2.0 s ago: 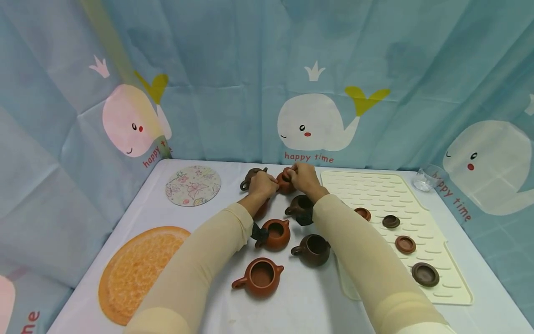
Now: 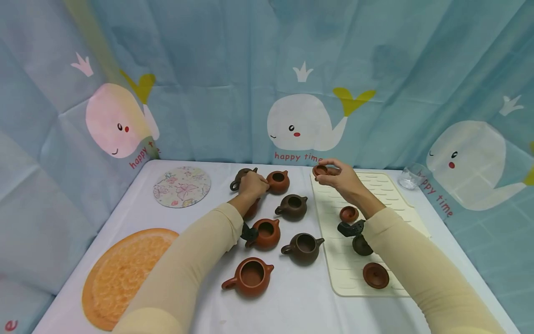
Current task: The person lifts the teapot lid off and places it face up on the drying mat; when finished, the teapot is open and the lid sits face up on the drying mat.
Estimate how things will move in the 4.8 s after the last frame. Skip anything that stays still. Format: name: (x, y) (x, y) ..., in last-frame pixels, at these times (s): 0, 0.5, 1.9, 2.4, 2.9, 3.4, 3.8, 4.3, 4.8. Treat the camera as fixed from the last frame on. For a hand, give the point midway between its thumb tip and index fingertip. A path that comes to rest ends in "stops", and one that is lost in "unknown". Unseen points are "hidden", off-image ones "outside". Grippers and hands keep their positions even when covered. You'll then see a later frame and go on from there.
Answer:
small red clay teapot lid: (320, 171) (343, 179) (372, 196) stops
left hand: (262, 185) (262, 185) (262, 186) (262, 186) (259, 183) (247, 171) (232, 176) (230, 182) (230, 183)
right hand: (314, 171) (336, 179) (366, 197) (366, 198) (373, 192) (372, 183) (359, 175) (337, 167) (304, 162)

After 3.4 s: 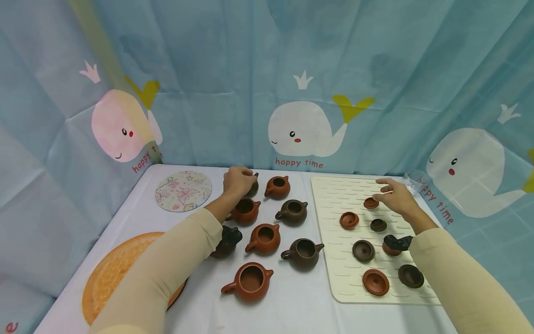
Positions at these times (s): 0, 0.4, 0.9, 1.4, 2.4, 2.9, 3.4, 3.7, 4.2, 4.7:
left hand: (248, 176) (233, 180) (230, 186) stops
right hand: (371, 188) (358, 181) (336, 172) (304, 167) (250, 173) (242, 175) stops

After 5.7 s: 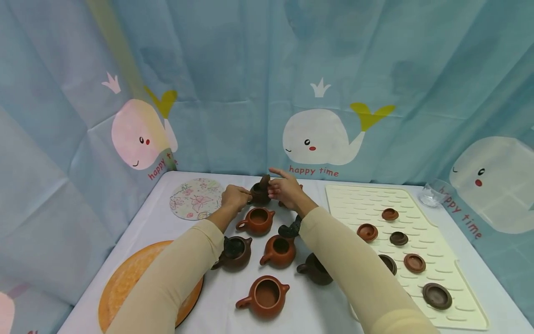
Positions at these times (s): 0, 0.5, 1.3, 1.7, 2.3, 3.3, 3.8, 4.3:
dark brown clay teapot lid: (265, 181) (269, 180) (293, 177) (309, 176) (338, 179) (359, 196) (361, 204) (360, 208)
right hand: (264, 176) (265, 172) (288, 179) (304, 178) (333, 179) (355, 195) (356, 205) (356, 207)

